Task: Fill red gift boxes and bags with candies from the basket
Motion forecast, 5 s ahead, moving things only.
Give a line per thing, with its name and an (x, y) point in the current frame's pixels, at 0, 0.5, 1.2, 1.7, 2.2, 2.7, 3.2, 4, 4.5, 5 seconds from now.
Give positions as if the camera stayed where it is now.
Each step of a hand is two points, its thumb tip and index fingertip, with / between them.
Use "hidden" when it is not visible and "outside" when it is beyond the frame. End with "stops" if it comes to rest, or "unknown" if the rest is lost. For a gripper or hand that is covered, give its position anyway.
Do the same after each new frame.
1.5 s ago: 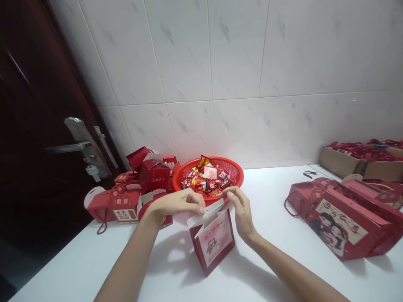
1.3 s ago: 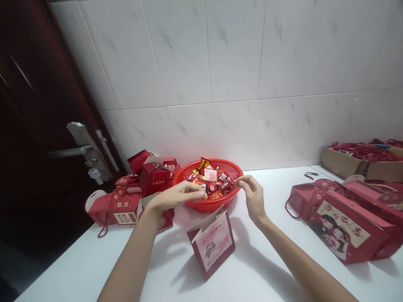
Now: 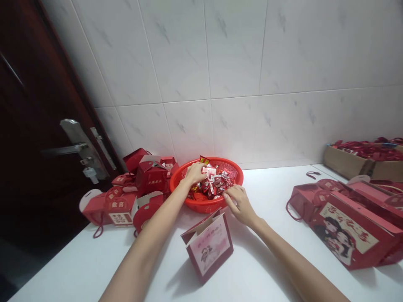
left hand: (204, 175)/(208, 170) (218, 198)/(224, 190) (214, 171)/(212, 176) (213, 169)/(219, 172) (210, 168)/(217, 171) (217, 165)/(220, 176) (202, 175)/(201, 176) (202, 173)/(201, 174) (208, 171)/(206, 170) (206, 185)/(205, 181)
right hand: (224, 194)/(222, 202) (225, 195)/(222, 201) (225, 194)/(222, 201) (225, 194)/(224, 201) (216, 182)/(215, 178) (216, 179)/(215, 177) (214, 184)/(217, 186) (215, 181)/(217, 180) stops

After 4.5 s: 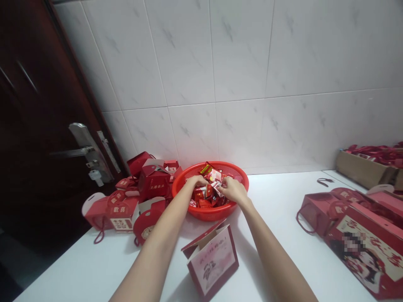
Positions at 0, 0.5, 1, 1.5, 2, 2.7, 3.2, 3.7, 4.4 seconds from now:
left hand: (212, 175)/(210, 175) (210, 190)/(209, 186) (209, 187)/(209, 181) (213, 180)/(219, 166) (211, 175)/(217, 162) (204, 187)/(203, 185) (205, 194)/(207, 192) (209, 183)/(212, 178) (212, 175)/(213, 168)
right hand: (219, 187)/(221, 186) (220, 187)/(221, 185) (220, 187)/(220, 184) (219, 178)/(225, 173) (225, 177)/(227, 171) (227, 178)/(222, 178) (226, 178)/(222, 181) (227, 177)/(223, 179) (229, 175)/(227, 176)

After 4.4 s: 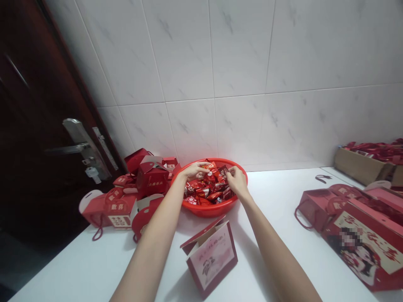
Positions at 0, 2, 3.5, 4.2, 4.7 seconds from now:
yellow wrapped candy: hidden hidden (214, 171) (215, 181) (215, 181)
left hand: (211, 172)/(212, 165) (204, 194)/(204, 187) (214, 177)/(212, 175) (215, 176)/(213, 178) (212, 191)/(208, 189)

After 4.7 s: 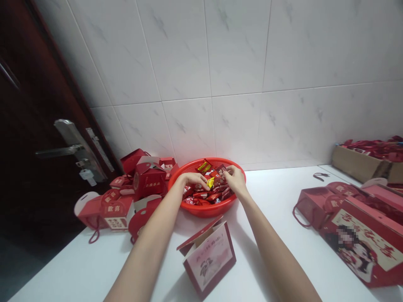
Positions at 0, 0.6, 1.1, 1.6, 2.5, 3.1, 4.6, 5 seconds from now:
left hand: (210, 192)/(207, 189) (210, 198)/(209, 195) (210, 197)/(209, 193) (215, 183)/(211, 184) (203, 190)/(201, 188) unknown

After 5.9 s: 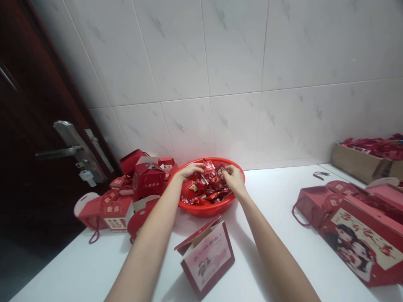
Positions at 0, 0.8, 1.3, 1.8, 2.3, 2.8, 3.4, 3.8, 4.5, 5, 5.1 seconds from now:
handful of red wrapped candies: (221, 172) (220, 173) (220, 172) (220, 172) (214, 170) (209, 171) (214, 168) (214, 168) (211, 169) stops
left hand: (206, 174)/(208, 169) (209, 168)/(207, 172) (204, 187)/(208, 180) (207, 169)/(207, 163) (215, 162)/(212, 157) (206, 161)/(204, 160) (207, 162)/(206, 159) (208, 162)/(204, 156) (210, 161)/(209, 164) (213, 160)/(210, 166) (214, 161)/(210, 168)
right hand: (223, 171)/(221, 171) (224, 171)/(221, 171) (223, 171)/(221, 172) (224, 167)/(222, 171) (214, 166)/(216, 167) (211, 168)/(211, 169) (221, 164)/(224, 165) (222, 165)/(224, 166) (216, 168)/(217, 170) (213, 166)/(216, 170) (212, 167)/(214, 170)

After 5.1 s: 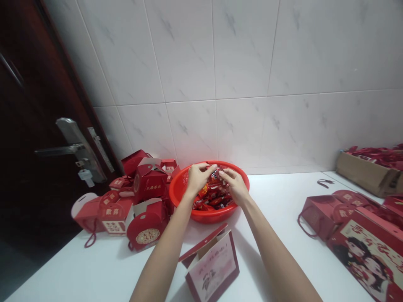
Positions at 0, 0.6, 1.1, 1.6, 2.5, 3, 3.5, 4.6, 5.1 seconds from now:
left hand: (220, 165)/(215, 172) (225, 177)/(222, 173) (224, 180)/(222, 175) (220, 177)/(222, 166) (201, 178)/(203, 174) unknown
right hand: (219, 171)/(219, 174) (223, 169)/(223, 172) (223, 169)/(223, 171) (227, 166)/(229, 170) (227, 166)/(230, 173) (230, 165)/(230, 173) (232, 164)/(230, 172) (231, 165)/(232, 172) (228, 166)/(229, 172)

